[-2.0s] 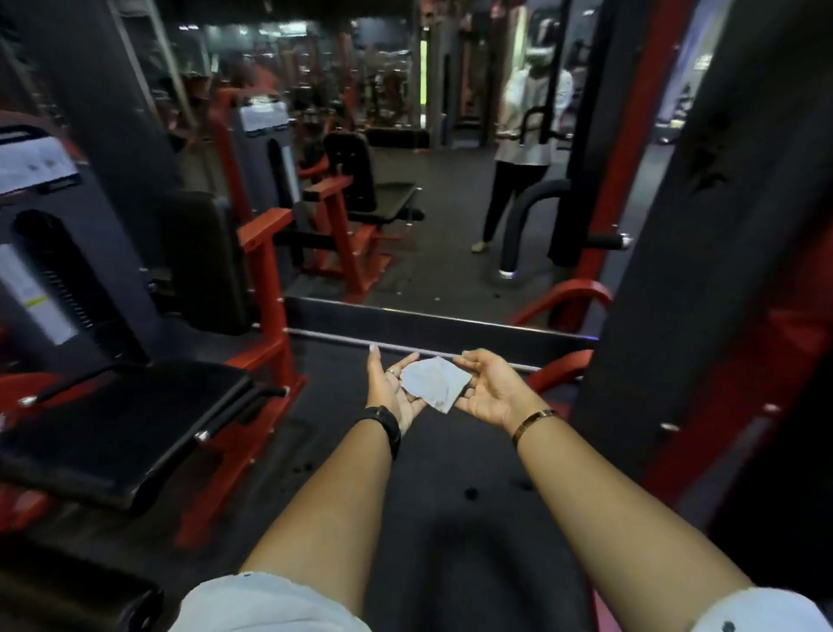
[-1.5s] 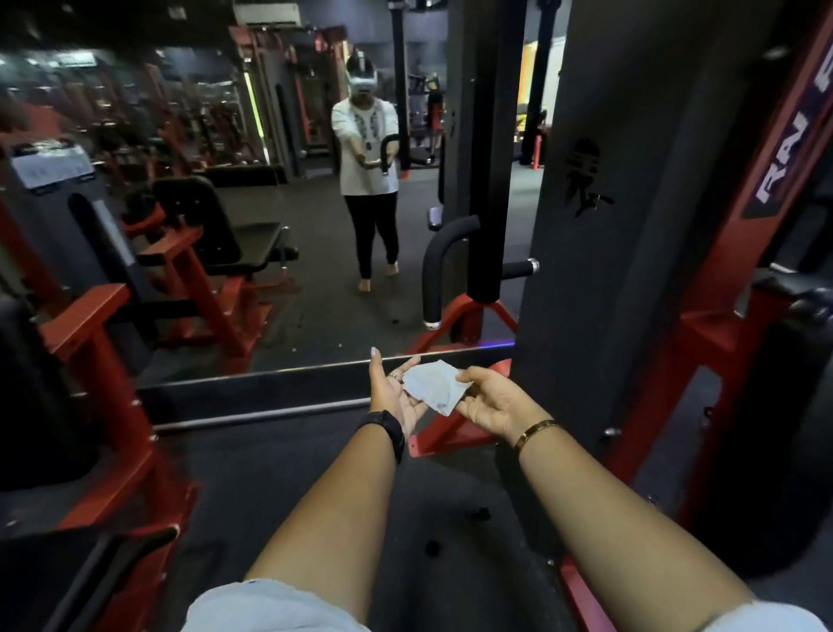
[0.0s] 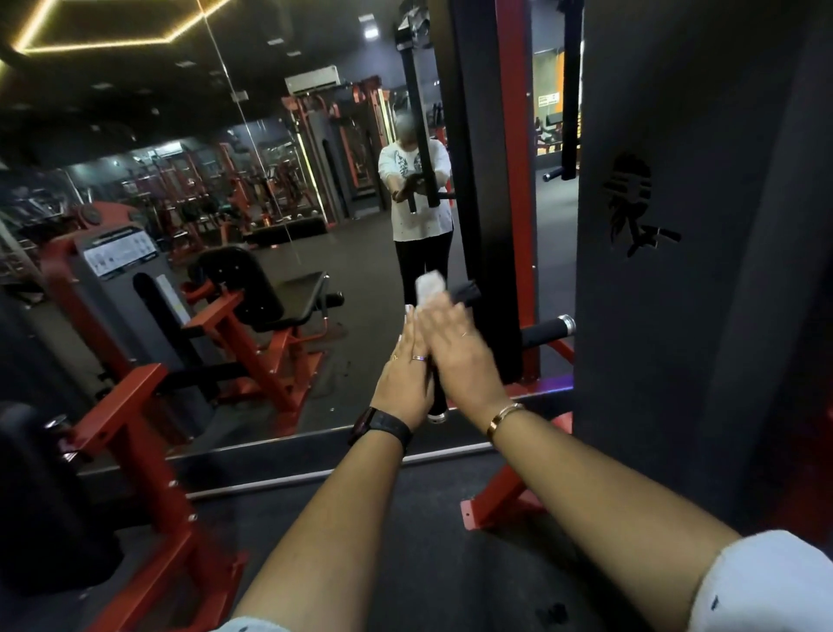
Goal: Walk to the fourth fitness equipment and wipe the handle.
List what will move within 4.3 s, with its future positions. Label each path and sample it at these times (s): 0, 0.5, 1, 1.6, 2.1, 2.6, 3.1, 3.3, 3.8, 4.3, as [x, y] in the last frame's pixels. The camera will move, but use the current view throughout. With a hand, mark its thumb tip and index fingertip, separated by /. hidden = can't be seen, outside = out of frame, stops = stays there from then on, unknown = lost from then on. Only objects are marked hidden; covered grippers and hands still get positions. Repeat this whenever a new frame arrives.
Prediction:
white cleaning wipe: [431, 287] [410, 306] [436, 299] [457, 285] [450, 285] [463, 286] [426, 303] [412, 352] [416, 331] [472, 364]
left hand: [425, 365]/[417, 314] [423, 364]/[407, 316] [396, 350]/[383, 293] [452, 275]/[491, 251] [467, 252]/[507, 244] [468, 263]/[503, 245] [465, 275]/[500, 259] [461, 279]/[494, 261] [461, 296]/[488, 273] [457, 305]/[486, 278]
right hand: [449, 339]/[429, 305] [444, 344]/[421, 314] [474, 326]/[450, 291] [465, 321]/[454, 295] [446, 321]/[430, 291] [463, 326]/[453, 286] [417, 344]/[406, 326] [419, 379]/[402, 361] [427, 363]/[402, 343] [468, 370]/[456, 349]

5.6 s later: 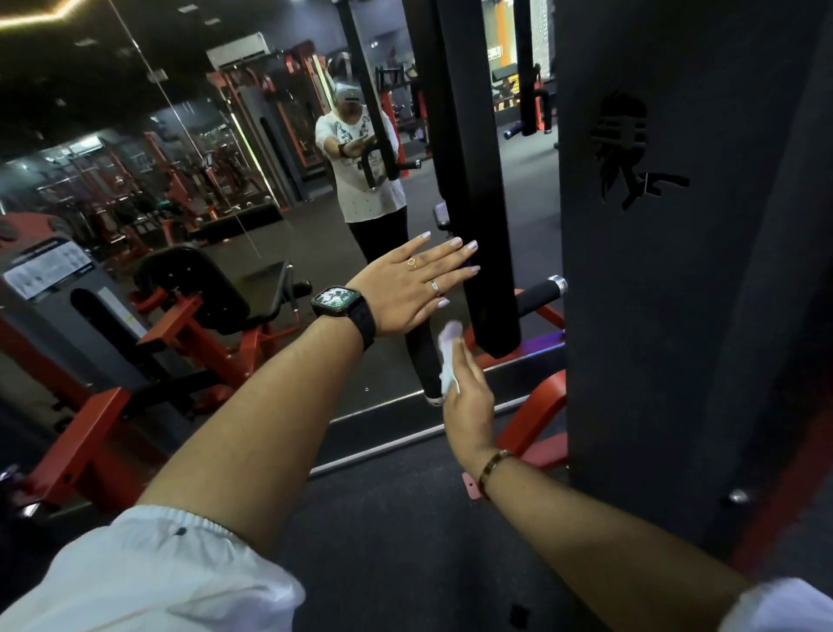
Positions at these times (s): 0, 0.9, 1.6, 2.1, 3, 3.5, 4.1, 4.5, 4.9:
white cleaning wipe: [448, 353] [456, 371] [440, 395] [422, 381] [407, 318] [409, 366] [399, 371] [411, 384] [402, 308]
left hand: [445, 292]/[469, 258] [453, 303]/[482, 277] [453, 303]/[475, 277] [452, 305]/[471, 281] [442, 275]/[476, 246] [442, 277]/[474, 247] [438, 283]/[468, 248] [441, 283]/[469, 248] [437, 255]/[478, 227]
right hand: [458, 382]/[457, 336] [467, 414]/[462, 379] [456, 381]/[440, 378] [445, 362]/[431, 356] [441, 363]/[410, 330] [433, 387]/[409, 374] [435, 380]/[408, 369] [443, 397]/[416, 386] [426, 349]/[403, 335]

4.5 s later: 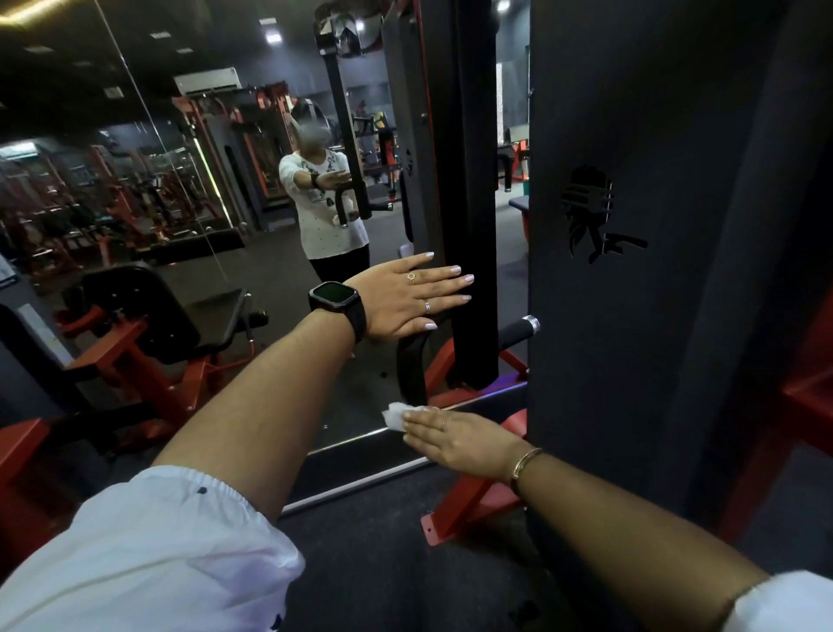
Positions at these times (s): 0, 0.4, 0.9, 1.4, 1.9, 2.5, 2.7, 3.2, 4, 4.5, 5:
white cleaning wipe: [398, 416] [397, 339] [391, 332] [416, 318] [403, 310] [410, 305] [429, 297] [418, 298] [433, 302] [429, 305] [425, 301]
left hand: [440, 317]/[464, 286] [435, 290]/[475, 268] [438, 291]/[475, 269] [425, 284]/[469, 267] [436, 275]/[476, 267] [447, 286]/[477, 266] [449, 290]/[475, 266] [460, 287]/[470, 270] [457, 294]/[463, 275] [475, 299]/[459, 268] [467, 301]/[457, 259]
right hand: [430, 430]/[404, 417] [419, 380]/[397, 365] [409, 359]/[390, 340] [451, 334]/[428, 301] [415, 328]/[409, 313] [408, 299]/[426, 308] [432, 316]/[433, 317] [405, 306]/[421, 313] [421, 320]/[435, 305] [415, 321]/[428, 306] [415, 308]/[435, 302]

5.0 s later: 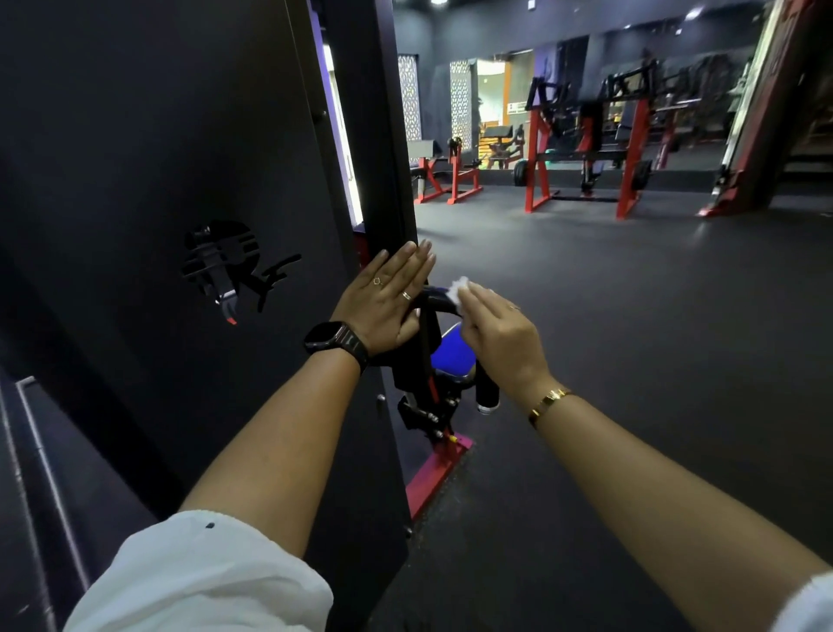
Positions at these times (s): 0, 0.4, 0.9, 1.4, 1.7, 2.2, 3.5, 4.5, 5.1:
white cleaning wipe: [458, 292] [475, 298] [461, 297] [452, 337] [465, 356] [492, 353] [491, 342] hidden [503, 418]
left hand: [416, 301]/[428, 249] [418, 302]/[432, 257] [422, 299]/[431, 255] [431, 308]/[449, 268] [439, 313]/[456, 267] [456, 319]/[474, 276] [463, 317]/[467, 277] stops
right hand: [461, 308]/[453, 289] [485, 310]/[477, 284] [487, 323]/[473, 293] [487, 337]/[460, 319] [483, 374]/[459, 355] [505, 366]/[479, 345] [506, 357]/[492, 326] [475, 385]/[457, 369] [510, 416]/[498, 406]

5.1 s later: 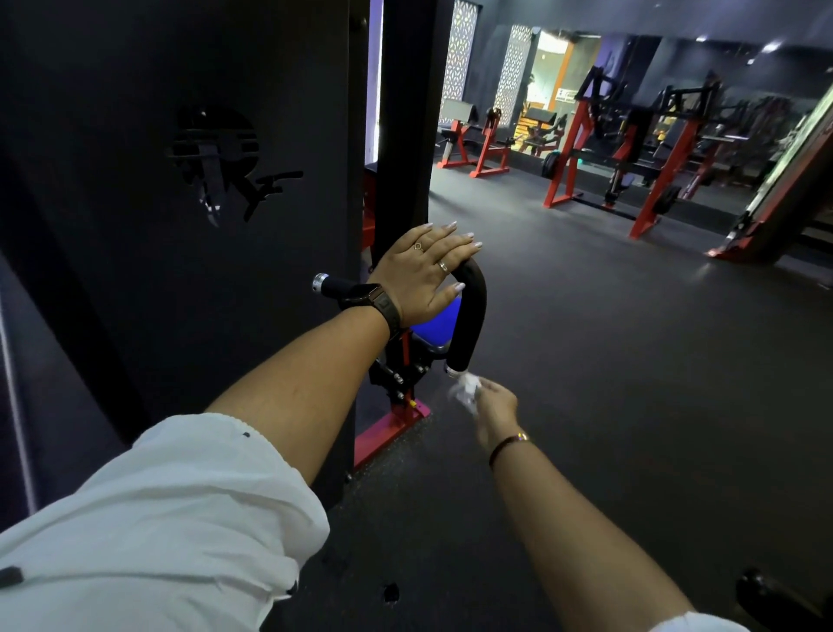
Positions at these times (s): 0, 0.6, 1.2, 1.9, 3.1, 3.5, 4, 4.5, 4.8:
white cleaning wipe: [465, 390] [459, 375] [466, 345] [459, 259] [470, 270] [453, 306] [466, 288] [491, 285] [474, 286]
left hand: [458, 278]/[469, 237] [459, 278]/[467, 240] [464, 272]/[471, 240] [421, 257]/[454, 214] [443, 276]/[475, 239] [444, 295]/[473, 241] [450, 293]/[471, 240] stops
right hand: [472, 389]/[464, 378] [488, 354]/[456, 348] [477, 333]/[472, 336] [479, 306]/[469, 271] [455, 304]/[447, 283] [447, 340]/[439, 316] [444, 323]/[437, 297] [500, 298]/[497, 269] [466, 320]/[481, 277]

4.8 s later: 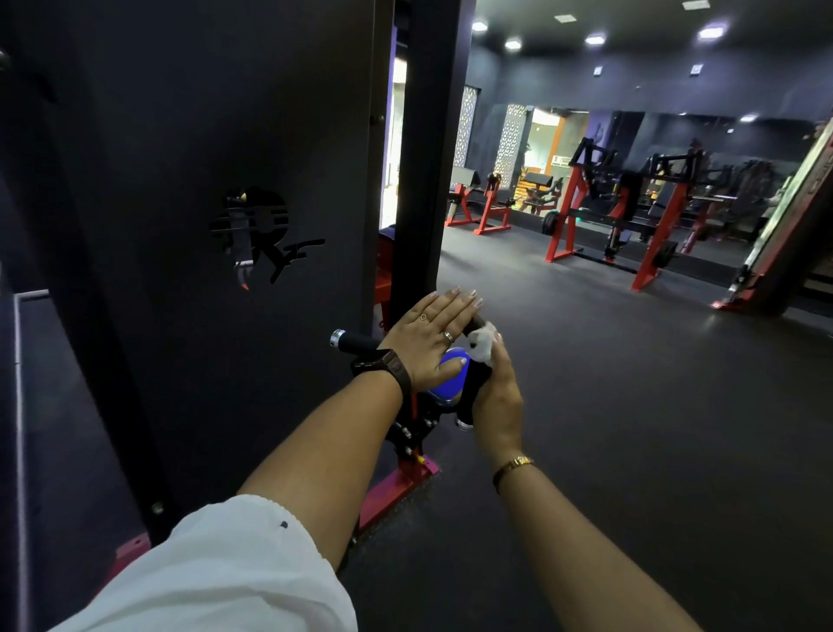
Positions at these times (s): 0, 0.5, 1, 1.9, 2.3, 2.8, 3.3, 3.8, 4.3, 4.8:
white cleaning wipe: [482, 343] [465, 318] [485, 352] [482, 372] [498, 431] [460, 428] [461, 426] [494, 323] [450, 306] [450, 309]
left hand: [464, 353]/[472, 299] [463, 354]/[468, 308] [462, 352]/[471, 297] [463, 351]/[472, 299] [465, 363]/[494, 324] [476, 370]/[497, 332] [478, 367]/[499, 332] [453, 361]/[489, 315] [425, 340]/[394, 281] [427, 339]/[396, 283]
right hand: [475, 375]/[488, 334] [476, 359]/[477, 320] [492, 365]/[499, 321] [488, 425]/[479, 376] [505, 449]/[500, 426] [489, 408]/[458, 410] [474, 404]/[458, 405] [495, 329]/[480, 336] [446, 333]/[432, 312] [468, 338]/[445, 321]

